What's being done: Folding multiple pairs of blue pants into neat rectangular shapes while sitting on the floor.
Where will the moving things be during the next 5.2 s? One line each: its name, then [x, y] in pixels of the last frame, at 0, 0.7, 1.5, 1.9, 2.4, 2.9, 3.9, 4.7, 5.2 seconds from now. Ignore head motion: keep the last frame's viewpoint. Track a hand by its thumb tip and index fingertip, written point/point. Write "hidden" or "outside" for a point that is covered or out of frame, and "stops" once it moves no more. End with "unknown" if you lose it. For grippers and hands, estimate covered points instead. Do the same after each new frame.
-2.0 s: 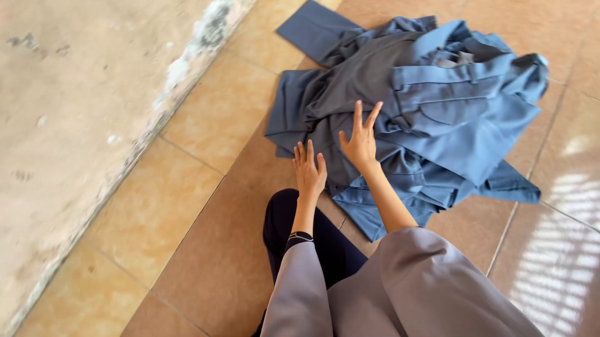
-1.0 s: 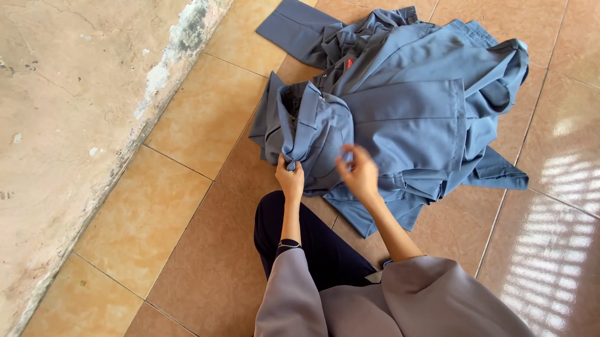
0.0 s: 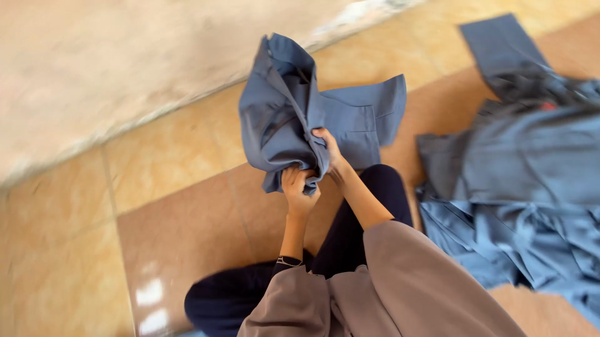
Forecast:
blue pants: [305, 117] [272, 168] [258, 180] [251, 187] [238, 194] [217, 217] [230, 205] [254, 160] [266, 156]
left hand: [309, 172]/[317, 177] [287, 217]/[274, 220] [243, 191]/[229, 181] [194, 221]/[198, 206] [226, 206]/[232, 194] [201, 202]/[200, 183] [101, 229]/[97, 220] [167, 250]/[168, 245] [256, 214]/[243, 200]
right hand: [316, 129]/[303, 135] [289, 186]/[297, 182] [266, 217]/[273, 171] [293, 165]/[276, 155] [228, 195]/[222, 189] [221, 197]/[217, 185] [298, 164]/[303, 160] [313, 169]/[315, 168] [319, 176]/[321, 168]

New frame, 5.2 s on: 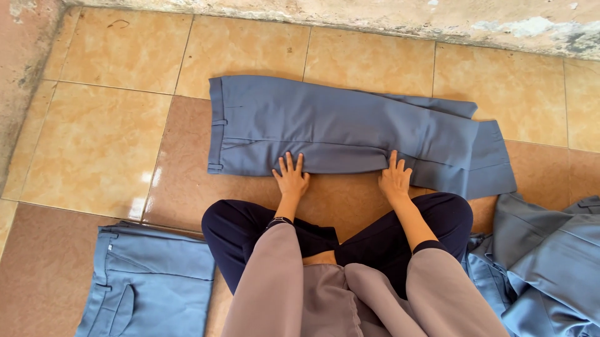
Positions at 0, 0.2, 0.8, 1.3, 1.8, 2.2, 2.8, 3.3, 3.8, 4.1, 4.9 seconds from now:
blue pants: [352, 129] [344, 132] [282, 135] [273, 135] [263, 133] [270, 135] [268, 136] [270, 134] stops
left hand: [305, 175]/[301, 155] [285, 168]/[280, 152] [273, 170]/[256, 146] [298, 173]/[283, 155] [274, 170]/[256, 152] [276, 169]/[256, 154] [279, 170]/[258, 154] [278, 170]/[259, 154] [284, 173]/[268, 153] [287, 176]/[277, 157] [268, 171]/[259, 157]
right hand: [383, 175]/[390, 169] [389, 173]/[405, 171] [396, 170]/[403, 170] [411, 173]/[420, 174] [395, 168]/[411, 161] [422, 154]/[440, 141] [419, 140]/[425, 133] [403, 150]/[410, 152] [411, 143]/[416, 139] [422, 154]/[435, 153] [415, 169]/[429, 171]

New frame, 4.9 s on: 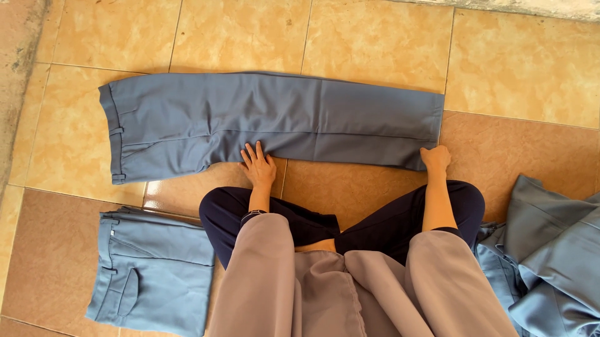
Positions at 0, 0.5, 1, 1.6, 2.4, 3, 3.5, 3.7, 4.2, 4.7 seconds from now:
blue pants: [272, 119] [303, 129] [284, 130] [272, 130] [298, 131] [297, 132] [298, 133] [299, 132] [341, 131] [323, 133]
left hand: [268, 157]/[258, 142] [296, 167]/[286, 144] [332, 149]/[329, 143] [331, 141]/[330, 136] [328, 158]/[321, 146] [288, 159]/[282, 146] [295, 157]/[290, 147] [296, 157]/[287, 143] [346, 170]/[341, 149] [353, 148]/[347, 139]
right hand: [422, 150]/[437, 151] [481, 142]/[487, 141] [378, 145]/[384, 135] [377, 141]/[380, 138] [415, 146]/[417, 141] [398, 140]/[409, 138] [404, 142]/[409, 141] [400, 141]/[406, 143] [438, 127]/[435, 126] [358, 162]/[358, 140]

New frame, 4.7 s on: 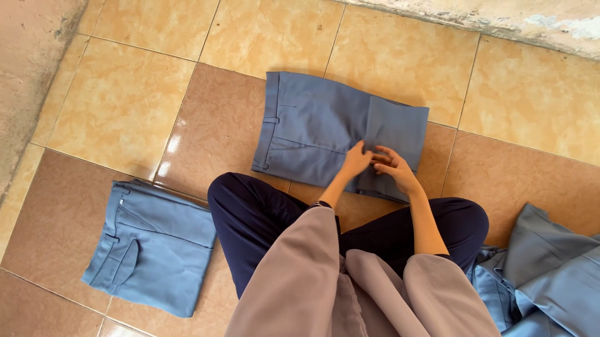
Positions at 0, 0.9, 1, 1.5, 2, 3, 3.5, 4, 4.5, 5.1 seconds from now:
blue pants: [342, 134] [351, 135] [362, 136] [355, 136] [358, 140] [361, 139] [360, 138] [364, 139] [367, 144] [202, 160]
left hand: [369, 153]/[365, 144] [320, 152]/[313, 144] [333, 154]/[327, 144] [300, 150]/[289, 141] [301, 157]/[294, 148] [329, 160]/[326, 145] [340, 156]/[329, 136] [325, 140]/[309, 138] [338, 138]/[330, 139] [179, 194]/[184, 190]
right hand: [374, 167]/[377, 145] [399, 155]/[408, 152] [413, 155]/[423, 152] [399, 149]/[413, 150] [405, 141]/[417, 134] [350, 194]/[349, 166] [373, 152]/[394, 135] [399, 154]/[419, 153] [404, 144]/[412, 142] [246, 129]/[269, 118]

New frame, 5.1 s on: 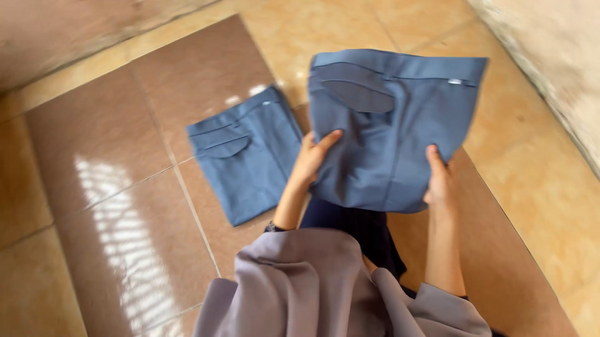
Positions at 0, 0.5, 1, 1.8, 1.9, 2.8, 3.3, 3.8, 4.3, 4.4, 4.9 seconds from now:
blue pants: [389, 129] [253, 167] [252, 151] stops
left hand: [338, 133]/[335, 131] [233, 192]/[218, 196] [250, 184]/[219, 171] [270, 178]/[256, 168] [275, 172]/[261, 157] [466, 202]/[466, 179] outside outside outside outside [545, 305]/[568, 302]
right hand: [430, 136]/[443, 141] [301, 170]/[311, 157] [278, 171]/[285, 149] [278, 182]/[275, 162] [281, 174]/[280, 152] [482, 216]/[499, 215] outside outside outside outside outside

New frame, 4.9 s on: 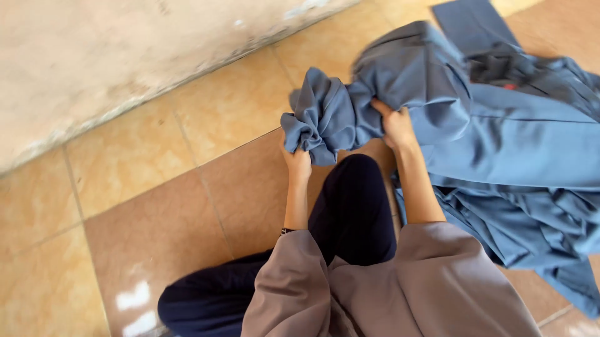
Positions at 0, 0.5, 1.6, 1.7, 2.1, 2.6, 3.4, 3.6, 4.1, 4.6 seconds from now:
blue pants: [403, 98] [252, 163] [248, 184] [249, 192] [259, 193] [242, 201] [189, 221] [185, 228] [172, 231] [194, 230]
left hand: [307, 135]/[299, 122] [244, 217]/[227, 205] [275, 205]/[266, 186] [290, 217]/[285, 201] [265, 210]/[264, 216] [223, 208]/[226, 216] [213, 199]/[202, 173] [201, 196]/[195, 179] [236, 200]/[213, 183] [206, 213]/[204, 202]
right hand: [374, 103]/[377, 93] [263, 216]/[269, 198] [283, 157]/[304, 153] [276, 152]/[281, 126] [285, 154]/[283, 147] [304, 139]/[300, 137] [244, 157]/[233, 154] [219, 191]/[223, 177] [212, 204]/[211, 195] [235, 185]/[224, 182]

